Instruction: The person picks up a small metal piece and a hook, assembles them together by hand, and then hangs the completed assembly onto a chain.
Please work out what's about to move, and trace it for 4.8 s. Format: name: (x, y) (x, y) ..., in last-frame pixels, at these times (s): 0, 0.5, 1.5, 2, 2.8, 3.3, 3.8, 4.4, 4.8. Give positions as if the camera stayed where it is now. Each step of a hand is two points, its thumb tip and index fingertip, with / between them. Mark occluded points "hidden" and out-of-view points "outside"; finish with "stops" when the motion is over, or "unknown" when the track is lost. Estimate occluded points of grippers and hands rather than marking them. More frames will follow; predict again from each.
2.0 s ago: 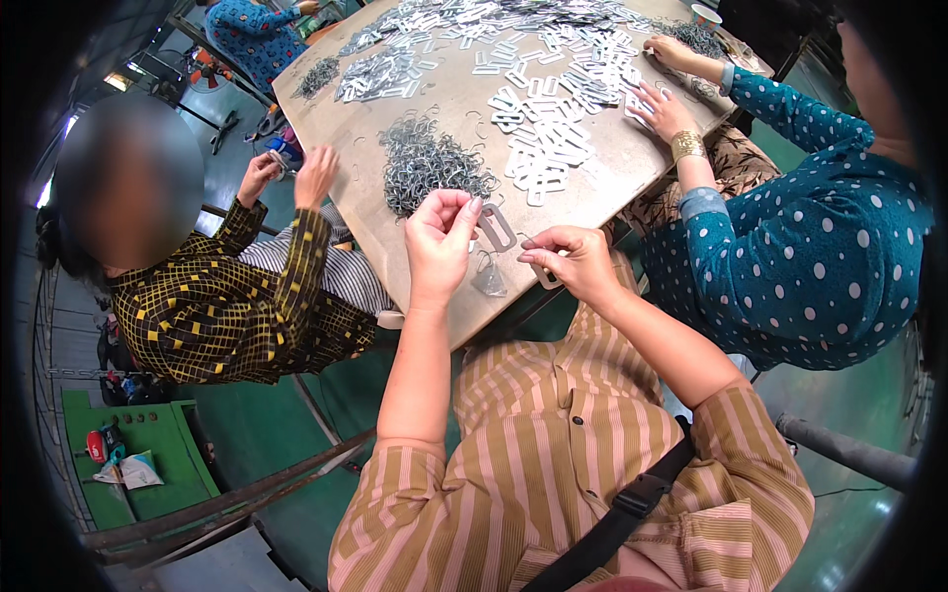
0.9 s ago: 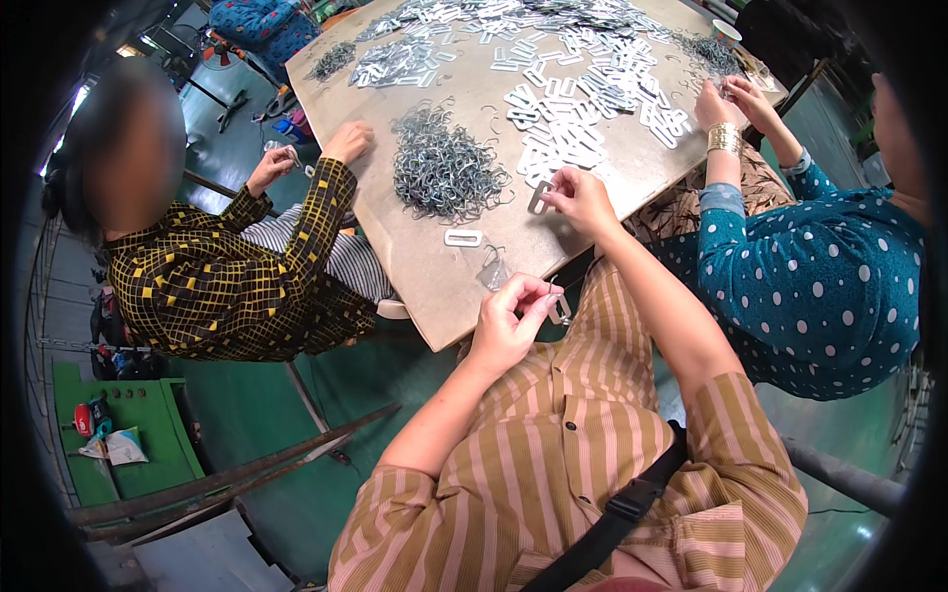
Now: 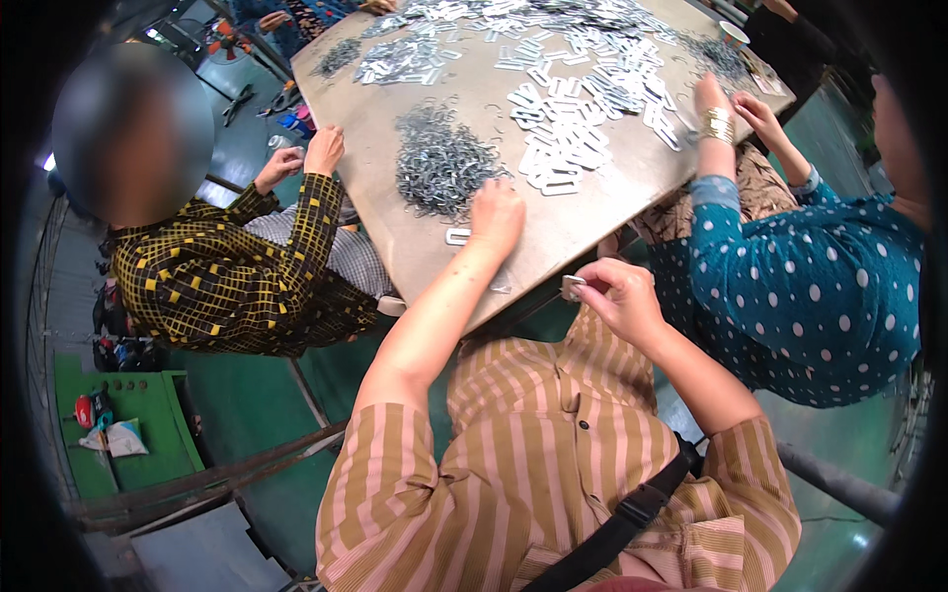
chain of linked metal plates and hooks: (572, 290) (566, 289) (560, 289) (558, 280) (579, 263) (562, 281) (562, 270) (560, 274) (551, 304)
slotted metal plate: (558, 189) (558, 189) (554, 187) (561, 248) (581, 259) (567, 265) (561, 261) (560, 271) hidden
small wire hook: hidden hidden hidden hidden hidden (502, 219) (551, 251) hidden hidden
left hand: (510, 201)/(506, 196) (496, 208)/(494, 206) (549, 294)/(555, 290) (550, 281)/(553, 277) (501, 187)/(500, 185) (488, 213)/(487, 211) (551, 260)/(550, 258) (554, 270)/(549, 267) (558, 282)/(555, 279)
right hand: (580, 287)/(581, 281) (576, 282)/(578, 276) (559, 191)/(568, 176) (564, 255)/(564, 256) (587, 266)/(589, 261) (575, 272)/(575, 267) (567, 275)/(565, 268) (578, 218)/(579, 213) (570, 190)/(575, 182)

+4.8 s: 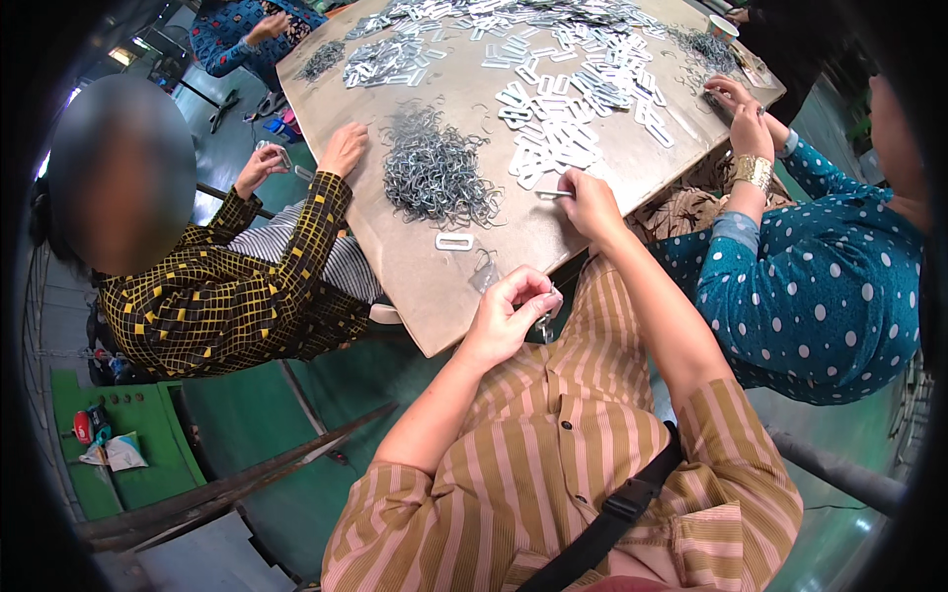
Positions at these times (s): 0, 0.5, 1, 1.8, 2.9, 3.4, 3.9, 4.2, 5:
chain of linked metal plates and hooks: (545, 320) (543, 294) (555, 309) (535, 305) (556, 290) (550, 319) (574, 285) (575, 282) (586, 271)
slotted metal plate: (552, 194) (549, 273) (553, 290) (533, 292) hidden hidden hidden hidden hidden
slotted metal plate: (455, 241) (455, 241) (455, 241) (455, 241) (564, 277) (561, 294) (577, 282) (592, 280) (600, 274)
left hand: (551, 296)/(548, 294) (538, 290)/(536, 289) (494, 225)/(493, 225) (527, 304)/(530, 301) (535, 305)/(538, 303) (538, 314)/(536, 303) (454, 424)/(455, 425) (464, 392)/(464, 395) (436, 419)/(433, 424)
right hand: (562, 195)/(567, 186) (558, 278)/(560, 270) (563, 291)/(562, 286) (541, 290)/(547, 283) (568, 281)/(568, 267) (576, 291)/(574, 280) (592, 284)/(589, 276) (601, 283)/(602, 277) (610, 279)/(610, 273)

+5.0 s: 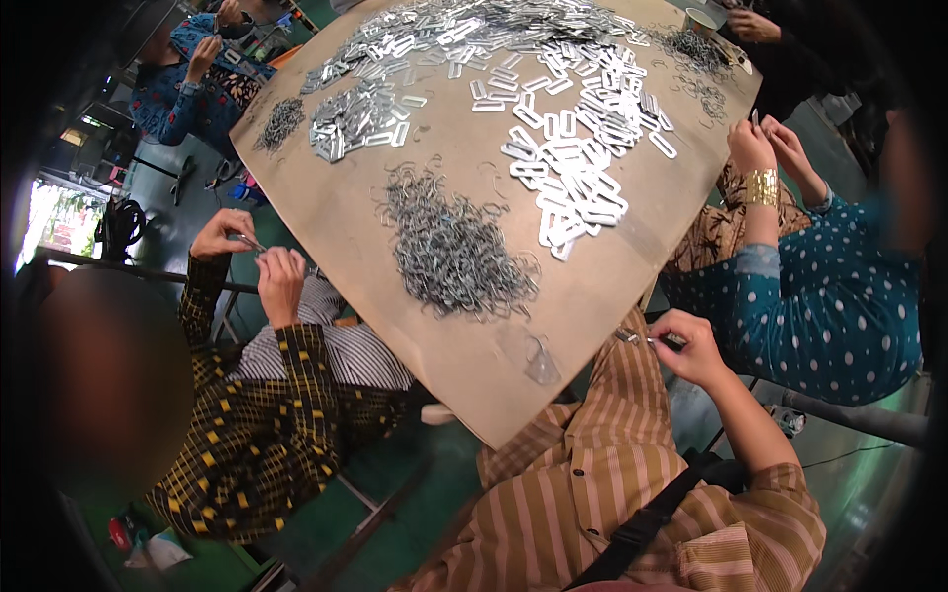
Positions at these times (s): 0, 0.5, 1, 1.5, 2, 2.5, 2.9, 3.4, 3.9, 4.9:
chain of linked metal plates and hooks: (634, 337) (631, 384) (637, 399) (627, 404) (614, 396) (609, 409) (614, 419) (606, 415) (609, 394) (601, 400)
slotted metal plate: (649, 339) (655, 390) (656, 411) (645, 411) (630, 411) (622, 427) hidden hidden hidden hidden
slotted metal plate: hidden hidden hidden hidden hidden hidden hidden (609, 227) (617, 374) (607, 388)
left hand: (489, 477)/(486, 482) (522, 292)/(519, 274) (509, 234)/(499, 235) (511, 256)/(502, 256) (607, 396)/(606, 398) (603, 407)/(603, 408) (606, 423)/(610, 423) (600, 417)/(602, 418) (600, 397)/(601, 394) (510, 282)/(507, 281)
right hand: (658, 341)/(658, 337) (653, 362)/(652, 358) (645, 385)/(646, 381) (635, 387)/(637, 378) (623, 392)/(625, 377) (614, 409)/(618, 386) (616, 300)/(619, 272) (608, 233)/(611, 223) (619, 389)/(614, 381) (613, 396)/(614, 390)

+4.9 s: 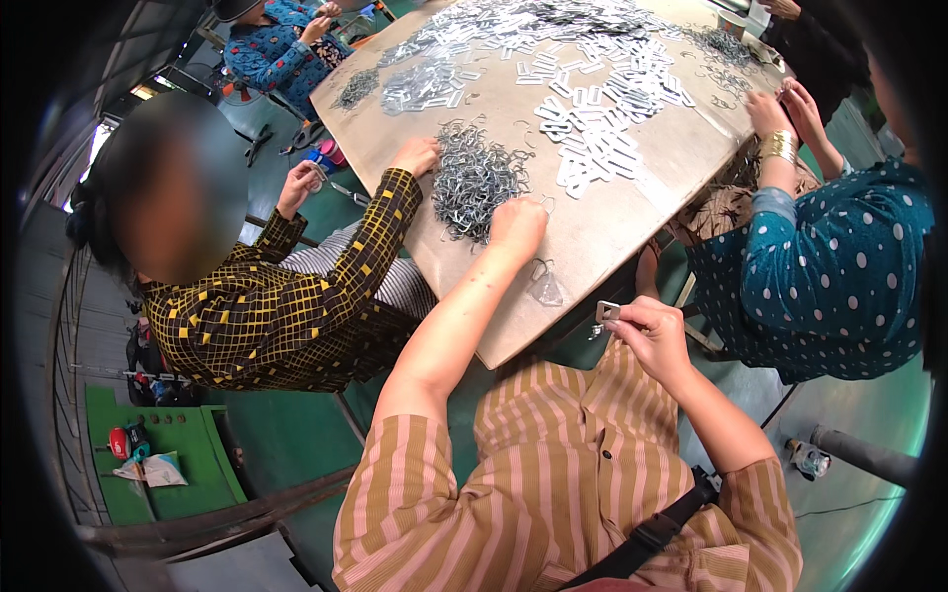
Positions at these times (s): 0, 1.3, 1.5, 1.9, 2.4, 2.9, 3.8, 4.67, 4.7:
chain of linked metal plates and hooks: (600, 326) (597, 322) (599, 330) (602, 333) (602, 319) (605, 321) (598, 315) (597, 357) (598, 357)
slotted metal plate: hidden hidden (578, 180) (588, 194) (602, 296) (608, 302) (599, 305) hidden hidden
left hand: (532, 220)/(530, 220) (585, 320)/(586, 316) (588, 334)/(590, 330) (593, 335)/(595, 330) (595, 318)/(591, 316) (523, 231)/(521, 231) (591, 303)/(588, 298) (592, 350)/(590, 344) (592, 351)/(590, 345)
right hand: (613, 323)/(614, 316) (611, 241)/(610, 224) (586, 190)/(583, 164) (600, 205)/(606, 200) (606, 308)/(608, 303) (613, 315)/(614, 307) (607, 312)/(607, 304) (625, 193)/(628, 182) (626, 190)/(629, 178)

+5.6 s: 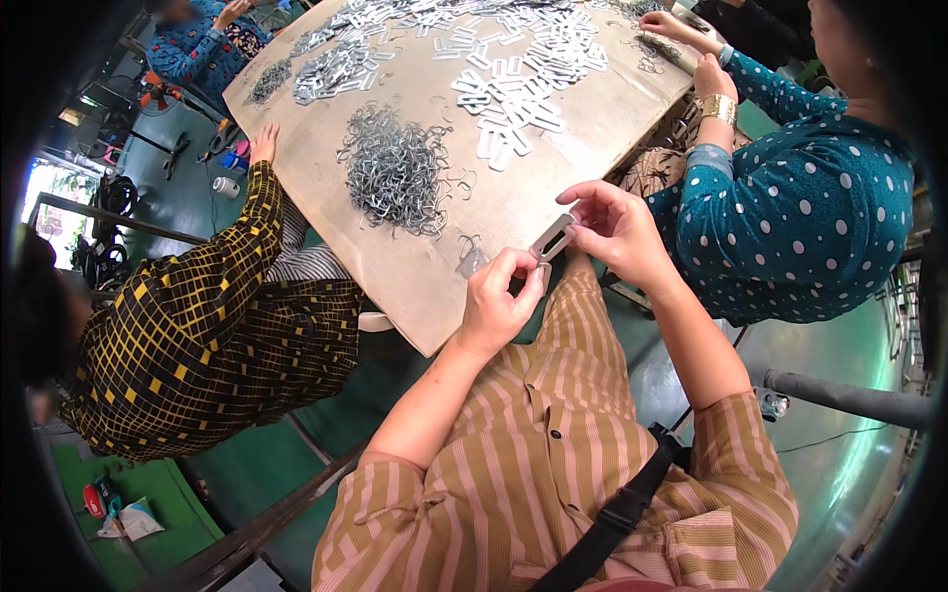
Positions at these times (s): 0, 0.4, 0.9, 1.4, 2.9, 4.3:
chain of linked metal plates and hooks: (539, 272) (560, 279) (561, 291) (580, 289) (560, 300) (557, 284)
slotted metal plate: (554, 237) (567, 259) (566, 274) (576, 273) hidden hidden
slotted metal plate: hidden hidden hidden hidden (528, 153) (579, 258)
left hand: (536, 271)/(534, 264) (552, 288)/(548, 271) (542, 266)/(547, 264) (472, 176)/(469, 182) (555, 291)/(559, 289) (486, 221)/(485, 217)
right hand: (575, 231)/(563, 204) (576, 261)/(572, 232) (576, 275)/(577, 252) (582, 273)/(586, 251) (528, 153)/(541, 145) (588, 273)/(588, 265)

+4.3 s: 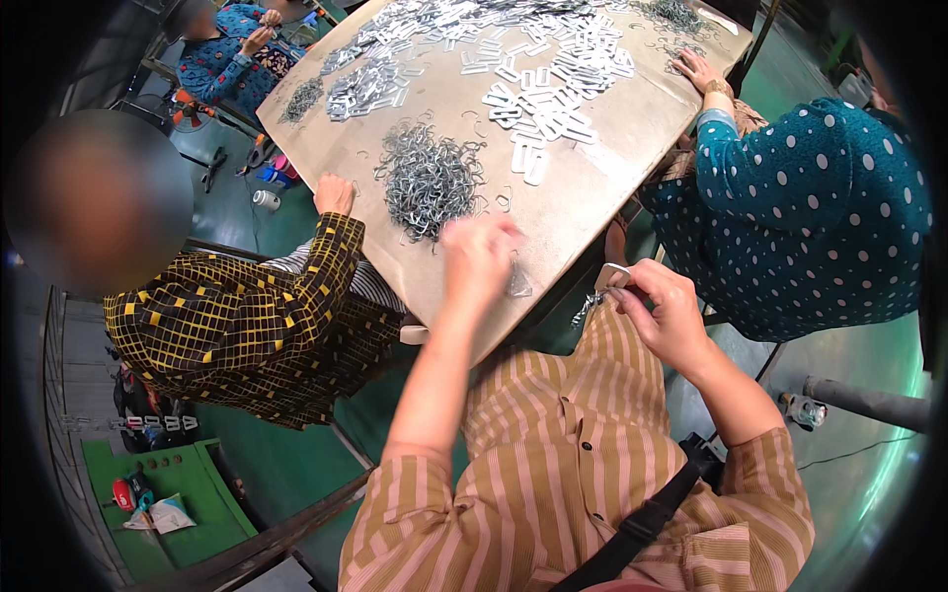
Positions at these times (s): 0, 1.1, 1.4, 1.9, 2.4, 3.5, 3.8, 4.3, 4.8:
chain of linked metal plates and hooks: (590, 305) (594, 292) (596, 287) (582, 273) (578, 284) (585, 289) (572, 294) (571, 295) (590, 285)
slotted metal plate: (612, 277) (607, 266) (602, 258) (579, 252) hidden hidden hidden hidden hidden
slotted metal plate: hidden hidden hidden hidden (593, 146) (600, 246) (601, 253) (603, 246) (611, 243)
small wire hook: hidden hidden (470, 213) (568, 240) hidden hidden hidden hidden hidden
left hand: (513, 238)/(512, 234) (461, 228)/(464, 221) (467, 215)/(468, 214) (563, 255)/(567, 252) (568, 286)/(568, 282) (582, 285)/(582, 281) (563, 270)/(565, 261) (496, 224)/(492, 226) (499, 219)/(497, 222)
right hand: (622, 293)/(622, 284) (620, 284)/(621, 274) (617, 276)/(616, 265) (595, 273)/(593, 261) (593, 158)/(594, 150) (607, 251)/(608, 246) (614, 256)/(615, 240) (615, 249)/(617, 231) (623, 245)/(629, 229)

